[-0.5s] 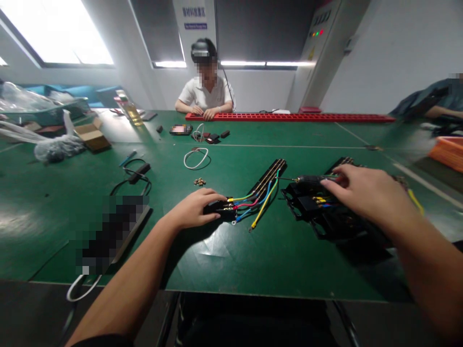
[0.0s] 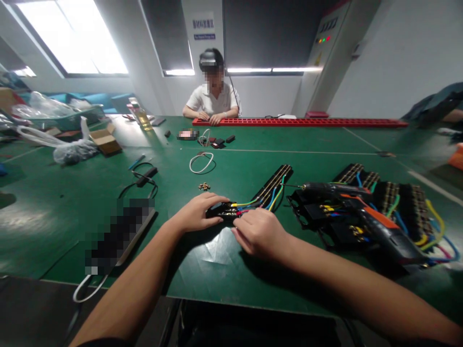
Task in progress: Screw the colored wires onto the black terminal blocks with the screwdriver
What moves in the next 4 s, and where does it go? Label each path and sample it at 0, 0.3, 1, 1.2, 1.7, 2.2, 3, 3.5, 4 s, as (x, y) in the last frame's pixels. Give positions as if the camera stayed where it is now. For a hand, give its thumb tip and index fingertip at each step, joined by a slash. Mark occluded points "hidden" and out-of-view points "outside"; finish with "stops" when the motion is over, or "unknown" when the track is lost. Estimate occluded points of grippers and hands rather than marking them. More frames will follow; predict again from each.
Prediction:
yellow wire with ring terminal: (277, 200) (277, 200) (277, 200) (277, 200) (277, 200) (277, 200) (277, 200) (277, 200) (287, 206)
left hand: (222, 220)/(230, 202) (224, 222)/(229, 201) (197, 193)/(202, 186) (199, 193)/(200, 190) (197, 194)/(195, 196) (200, 191)/(200, 195) (212, 198)/(208, 200) stops
right hand: (234, 230)/(242, 231) (233, 250)/(242, 252) (231, 264)/(240, 265) (231, 266)/(239, 266) (230, 272)/(240, 270) (229, 274)/(238, 273) (230, 267)/(239, 266) (250, 235)/(248, 236) (258, 230)/(254, 231)

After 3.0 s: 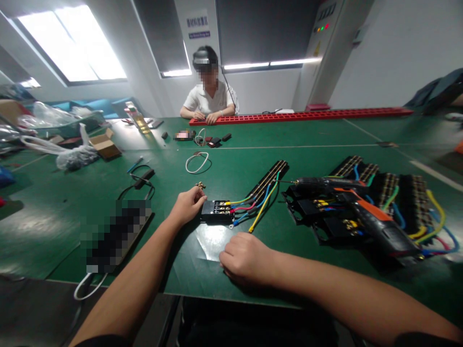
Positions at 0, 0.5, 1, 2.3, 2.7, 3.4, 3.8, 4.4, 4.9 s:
yellow wire with ring terminal: (263, 205) (263, 205) (267, 202) (252, 195) stops
left hand: (207, 197)/(203, 199) (208, 197)/(205, 200) (207, 197)/(205, 200) (213, 195)/(212, 197) (212, 194)/(213, 195) (215, 196)/(218, 194) (216, 197)/(220, 193) (218, 200)/(219, 198) (223, 202)/(222, 200)
right hand: (222, 264)/(232, 263) (243, 232)/(242, 234) (251, 227)/(249, 228) (234, 201)/(235, 203) (235, 200)/(234, 202) stops

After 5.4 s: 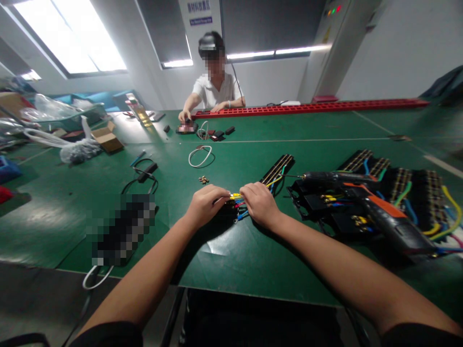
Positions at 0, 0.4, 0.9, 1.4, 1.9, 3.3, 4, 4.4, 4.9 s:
left hand: (228, 197)/(229, 197) (230, 198)/(231, 199) (230, 198)/(231, 194) (220, 212)/(222, 199) (223, 210)/(226, 202) stops

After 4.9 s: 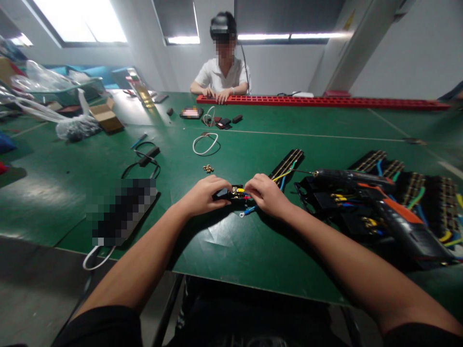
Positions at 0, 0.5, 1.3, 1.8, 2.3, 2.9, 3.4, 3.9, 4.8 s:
black and orange cordless screwdriver: (383, 200) (383, 200) (383, 200) (383, 200) (383, 200) (383, 200) (386, 204) (383, 205) (406, 198)
right hand: (248, 190)/(246, 193) (247, 189)/(245, 192) (247, 189)/(245, 192) (247, 189)/(246, 192) (247, 190)/(246, 192) (248, 196)/(248, 192) (346, 190)/(362, 189) (363, 201)/(371, 205) (379, 195)/(381, 201)

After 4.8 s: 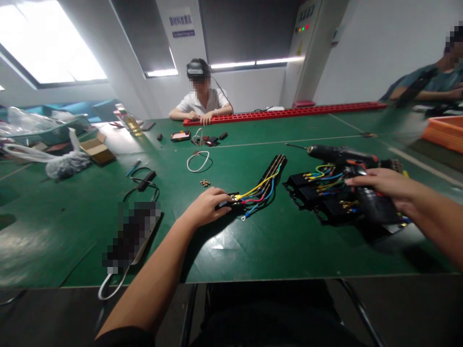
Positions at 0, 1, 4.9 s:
black and orange cordless screwdriver: (364, 180) (326, 141) (270, 169)
right hand: (345, 181)/(348, 185) (343, 115)/(299, 126) (233, 155)/(241, 175)

